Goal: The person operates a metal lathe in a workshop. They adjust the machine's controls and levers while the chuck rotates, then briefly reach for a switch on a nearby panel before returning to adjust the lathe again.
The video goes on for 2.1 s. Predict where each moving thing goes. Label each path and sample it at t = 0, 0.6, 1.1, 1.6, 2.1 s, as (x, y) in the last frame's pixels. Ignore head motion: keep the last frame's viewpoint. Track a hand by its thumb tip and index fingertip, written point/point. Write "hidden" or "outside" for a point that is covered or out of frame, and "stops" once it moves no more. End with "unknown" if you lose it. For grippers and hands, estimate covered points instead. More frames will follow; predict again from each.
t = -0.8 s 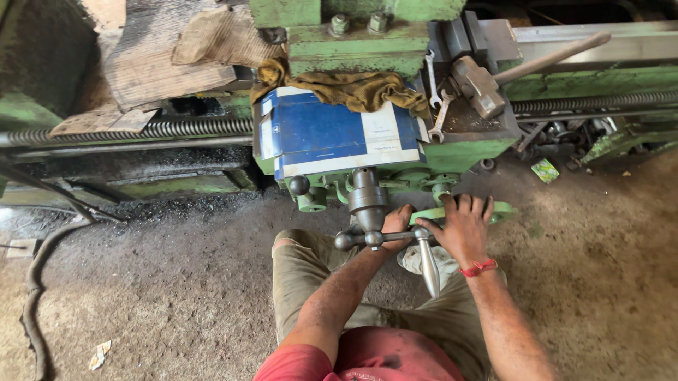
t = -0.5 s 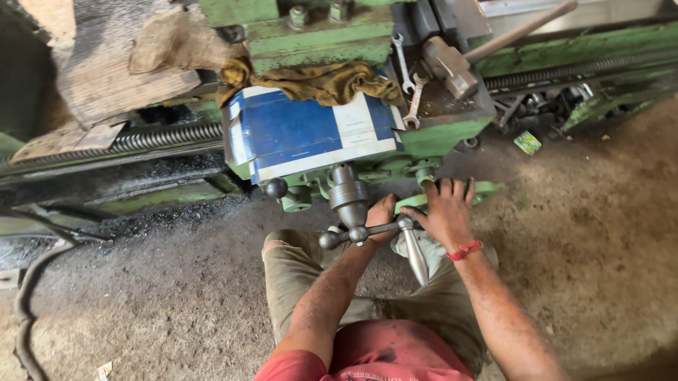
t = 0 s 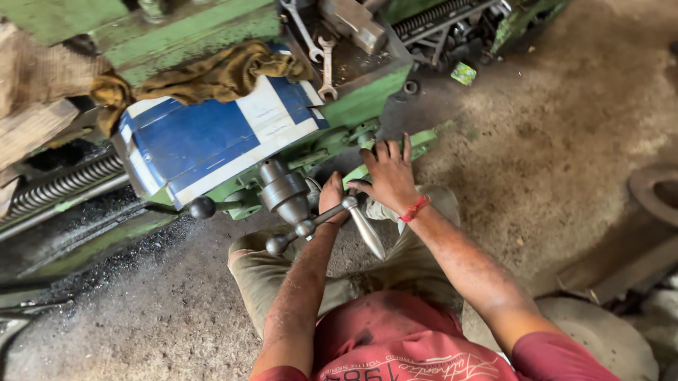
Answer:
green lathe handwheel: (386, 161) (386, 157) (394, 155) (400, 151) (400, 151)
left hand: (356, 185)/(343, 173) (356, 184)/(342, 178) (386, 178)/(370, 153) (394, 181)/(371, 155) (381, 177)/(369, 155)
right hand: (349, 186)/(364, 151) (378, 175)/(394, 142) (378, 175)/(395, 145) (375, 174)/(391, 145) (372, 177)/(383, 148)

